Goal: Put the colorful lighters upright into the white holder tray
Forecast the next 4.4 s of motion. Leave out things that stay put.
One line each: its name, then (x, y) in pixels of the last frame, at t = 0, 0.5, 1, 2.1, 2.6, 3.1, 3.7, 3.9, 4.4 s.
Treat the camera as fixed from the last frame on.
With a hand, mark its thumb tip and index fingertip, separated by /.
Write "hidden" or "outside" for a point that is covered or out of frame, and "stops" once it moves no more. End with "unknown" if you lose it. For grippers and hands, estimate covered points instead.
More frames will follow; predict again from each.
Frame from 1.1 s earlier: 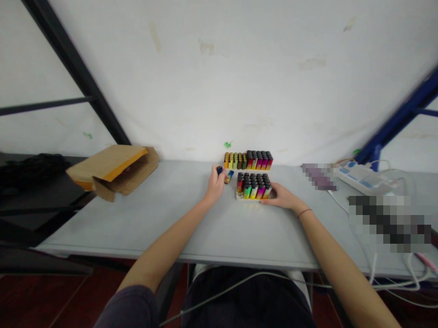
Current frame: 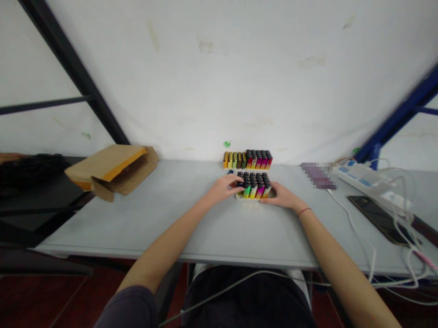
blue and yellow lighter: (231, 173) (229, 177) (225, 182) (223, 181) (222, 180) (223, 181) (226, 177) (230, 180) (236, 183)
left hand: (244, 189)/(243, 184) (226, 179)/(229, 174) (227, 183)/(223, 187) (222, 170)/(225, 181) (222, 172)/(222, 182) (224, 171)/(224, 183) (228, 167)/(229, 174) (239, 180)/(235, 184) (241, 192)/(241, 185)

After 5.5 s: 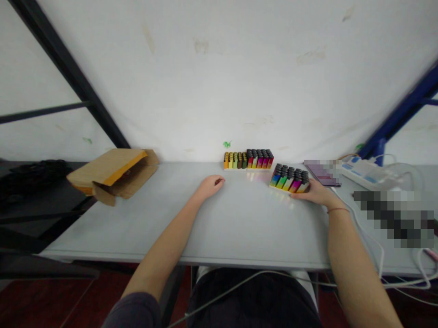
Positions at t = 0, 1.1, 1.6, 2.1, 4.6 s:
white holder tray with colorful lighters: (289, 180) (284, 161) stops
blue and yellow lighter: (275, 179) (274, 163) stops
left hand: (223, 181)/(224, 184) (225, 183)/(227, 182) (247, 190)/(244, 180) stops
right hand: (290, 195)/(294, 185) (285, 170)/(290, 169) (260, 181)/(261, 178) (256, 184)/(256, 179) unknown

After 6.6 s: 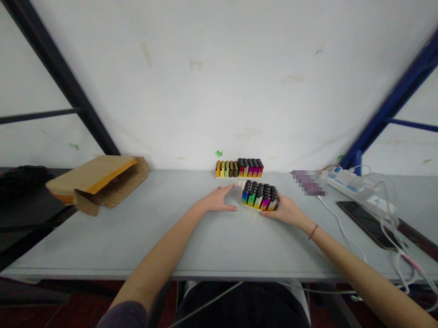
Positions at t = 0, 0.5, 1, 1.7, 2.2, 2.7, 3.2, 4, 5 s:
white holder tray with colorful lighters: (259, 198) (238, 196) stops
blue and yellow lighter: (245, 196) (216, 190) (218, 188) (203, 218) (203, 218) (203, 218) (203, 218) (179, 185) (201, 175)
bunch of blue and pink gradient lighters: hidden (223, 184) (223, 186) (219, 185) (202, 186) (207, 176) (208, 177) (205, 175) (209, 174)
left hand: (237, 210)/(236, 186) (227, 199)/(228, 184) (225, 196)/(226, 181) (227, 184)/(224, 180) (206, 187)/(202, 186) (209, 172)/(202, 170) (213, 185)/(210, 175) (184, 188)/(180, 180) (211, 182)/(210, 172)
right hand: (263, 212)/(266, 197) (241, 210)/(244, 193) stops

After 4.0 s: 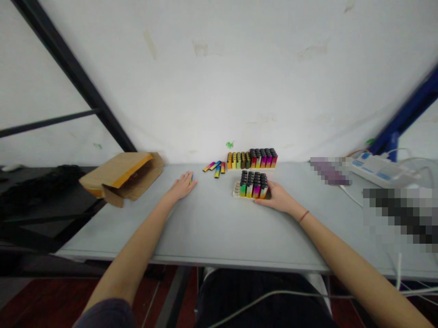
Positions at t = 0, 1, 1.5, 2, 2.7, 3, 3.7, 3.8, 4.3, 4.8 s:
blue and yellow lighter: (191, 179) (212, 167) stops
bunch of green and pink gradient lighters: (244, 184) (244, 184) (244, 184) (244, 184) (244, 184) (243, 182) (242, 182) (241, 181) (240, 181) (232, 179)
left hand: (196, 181)/(192, 173) (222, 174)/(220, 165) (219, 174)/(214, 162) (222, 175)/(216, 163) (245, 187)/(242, 165) (253, 194)/(249, 173) (248, 187)/(247, 176) (248, 185)/(246, 175) (247, 183)/(244, 176) unknown

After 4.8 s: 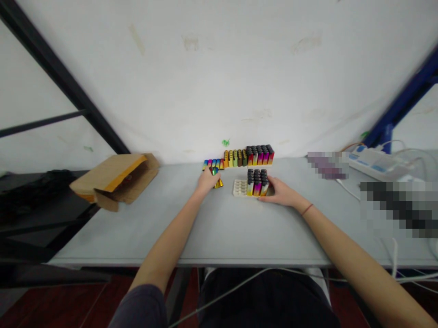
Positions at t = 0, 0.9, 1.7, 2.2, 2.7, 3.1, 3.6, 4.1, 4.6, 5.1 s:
bunch of green and pink gradient lighters: (229, 177) (217, 175) (217, 176) (217, 176) (217, 176) (213, 177) stops

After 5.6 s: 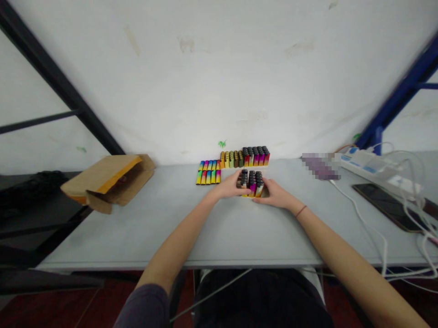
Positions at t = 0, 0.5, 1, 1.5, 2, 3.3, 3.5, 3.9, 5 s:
bunch of blue and yellow gradient lighters: (244, 181) (243, 178) (240, 177) (240, 178) (240, 183) (213, 191) (209, 192) (213, 194) (212, 194)

